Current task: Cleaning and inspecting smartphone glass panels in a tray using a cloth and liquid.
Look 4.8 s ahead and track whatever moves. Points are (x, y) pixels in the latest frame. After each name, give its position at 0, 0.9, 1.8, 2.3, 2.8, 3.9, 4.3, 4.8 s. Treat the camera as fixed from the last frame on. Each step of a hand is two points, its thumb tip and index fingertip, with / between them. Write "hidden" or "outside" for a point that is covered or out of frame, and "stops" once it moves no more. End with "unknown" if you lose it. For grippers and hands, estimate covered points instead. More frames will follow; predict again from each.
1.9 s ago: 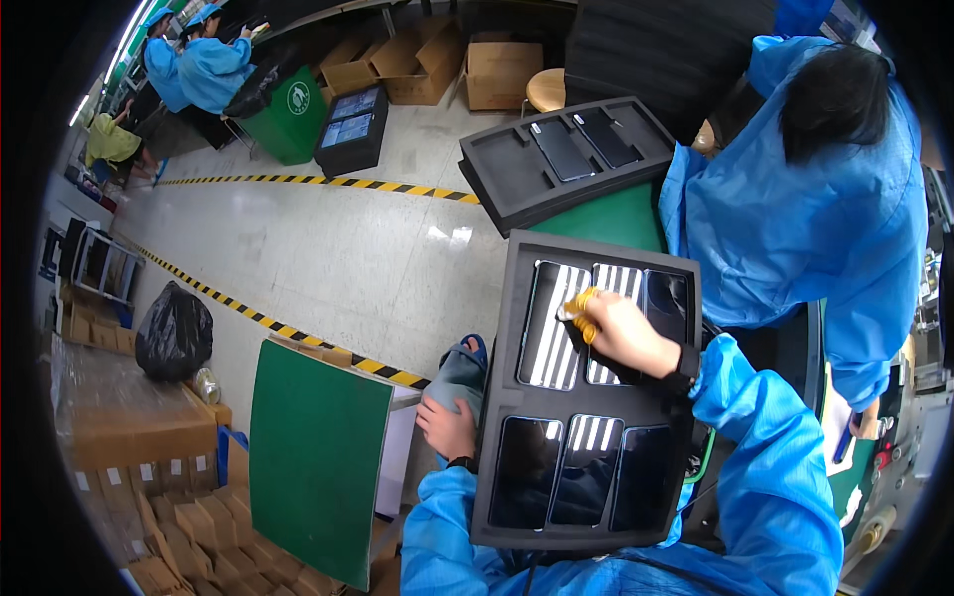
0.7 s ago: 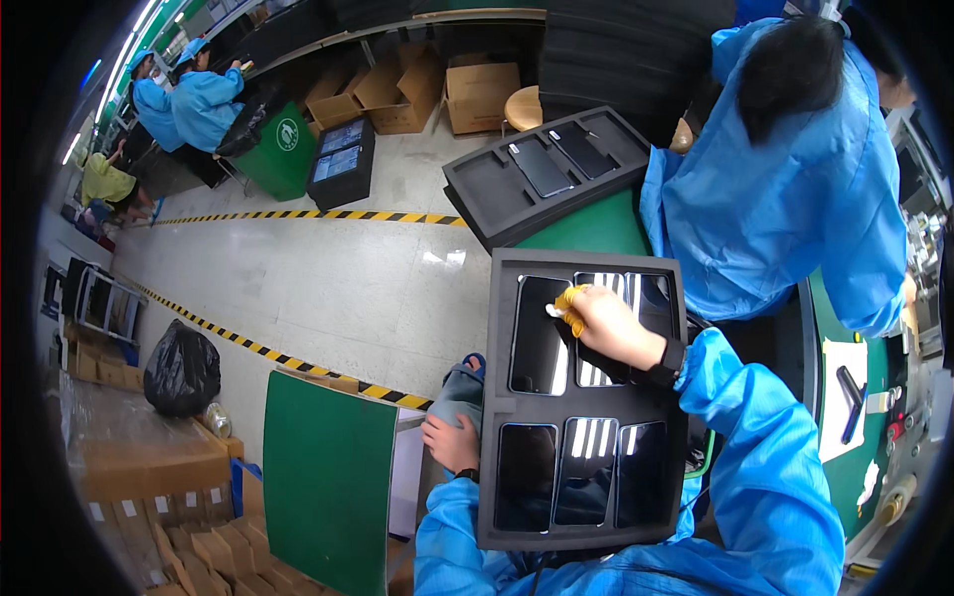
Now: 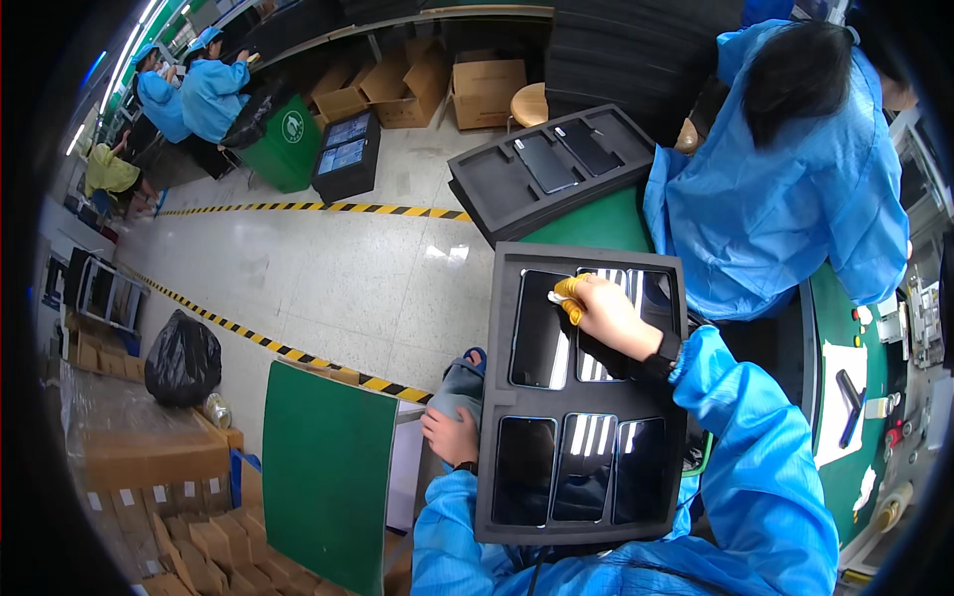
small white wiping cloth: (555, 298) (507, 382) (587, 373) (519, 362) (611, 326) (581, 334) (591, 307) (577, 301)
right hand: (566, 307)/(567, 299) (529, 386)/(523, 378) (618, 368)/(603, 362) (539, 372)/(536, 360) (623, 338)/(614, 324) (601, 345)/(595, 332) (605, 324)/(603, 310) (594, 324)/(584, 308)

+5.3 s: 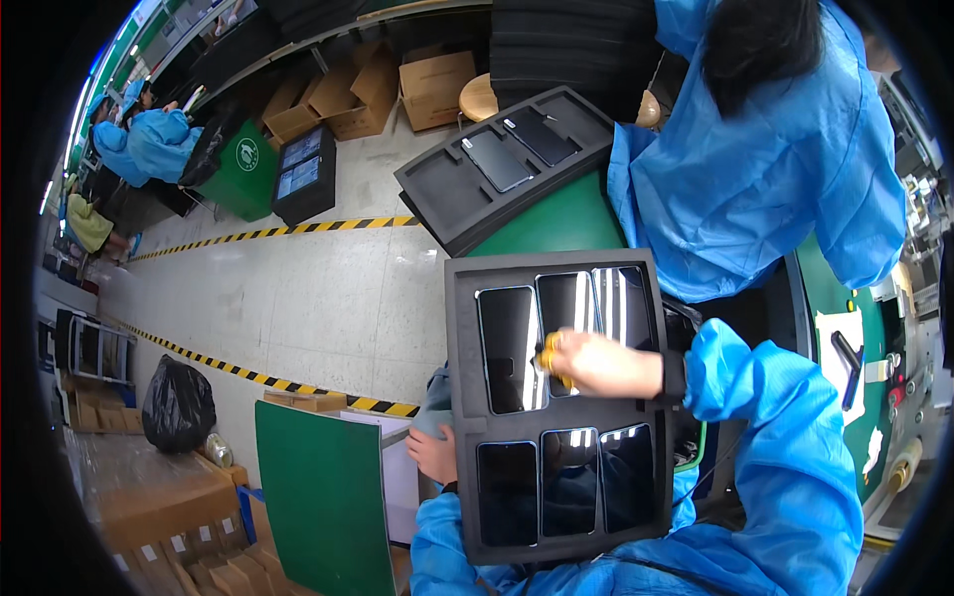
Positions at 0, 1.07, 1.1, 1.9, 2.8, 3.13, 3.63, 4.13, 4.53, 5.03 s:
small white wiping cloth: (541, 361) (583, 286) (582, 304) (540, 277) (513, 283) (510, 388) (548, 277) (579, 335) (578, 371) (597, 276)
right hand: (562, 380)/(556, 371) (599, 297)/(594, 285) (600, 316)/(596, 304) (557, 284)/(556, 278) (526, 293)/(523, 281) (532, 394)/(527, 384) (565, 286)/(557, 273) (607, 348)/(592, 338) (602, 385)/(592, 377) (614, 282)/(603, 270)

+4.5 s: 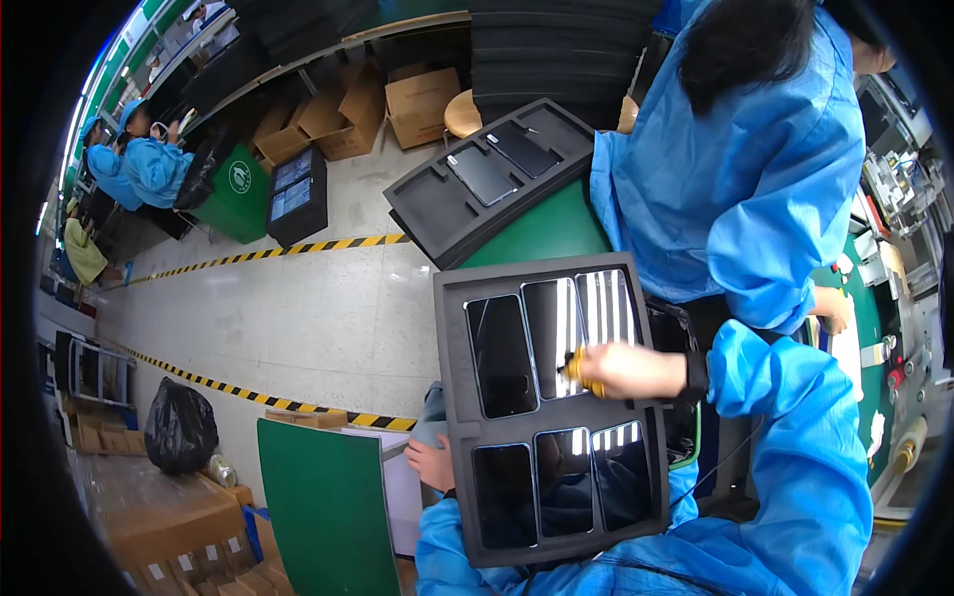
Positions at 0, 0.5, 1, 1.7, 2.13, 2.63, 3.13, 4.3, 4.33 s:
small white wiping cloth: (568, 372) (583, 280) (590, 309) (604, 364) (602, 279) (620, 361) (612, 334) (580, 279) (579, 281)
right hand: (593, 386)/(583, 378) (599, 285)/(588, 274) (611, 313)/(607, 307) (630, 372)/(621, 361) (617, 291)/(617, 285) (634, 367)/(626, 355) (627, 346)/(620, 335) (588, 286)/(583, 276) (587, 289)/(581, 280)

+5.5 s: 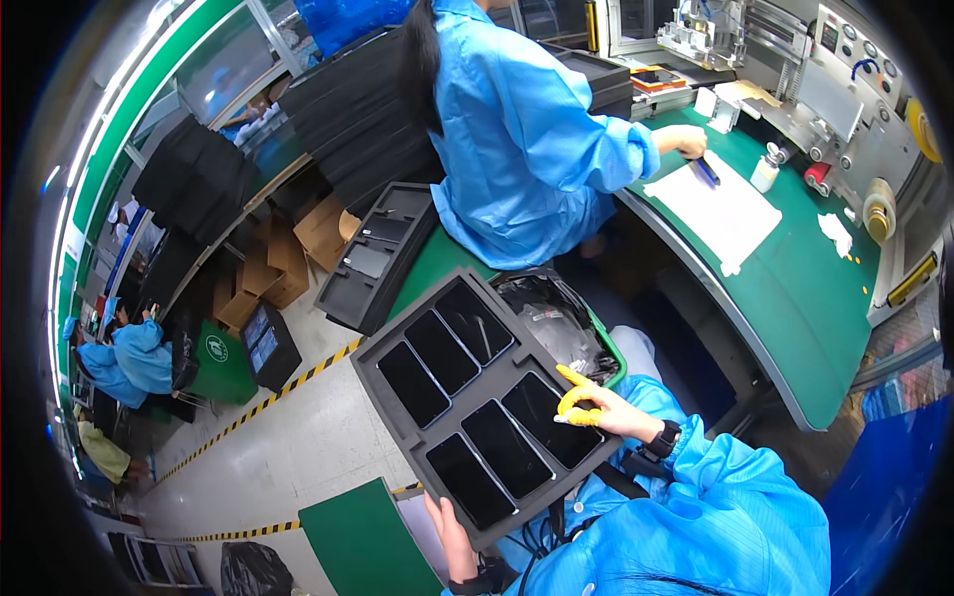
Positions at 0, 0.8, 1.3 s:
black foam tray with six glass panels: (480, 392) (706, 365) (821, 317)
small white wiping cloth: (562, 419) (769, 459) (831, 399)
left hand: (437, 502)/(428, 488) (552, 498)/(537, 450) (762, 293)/(763, 274)
right hand: (566, 423)/(562, 415) (767, 468)/(773, 462) (832, 394)/(833, 394)

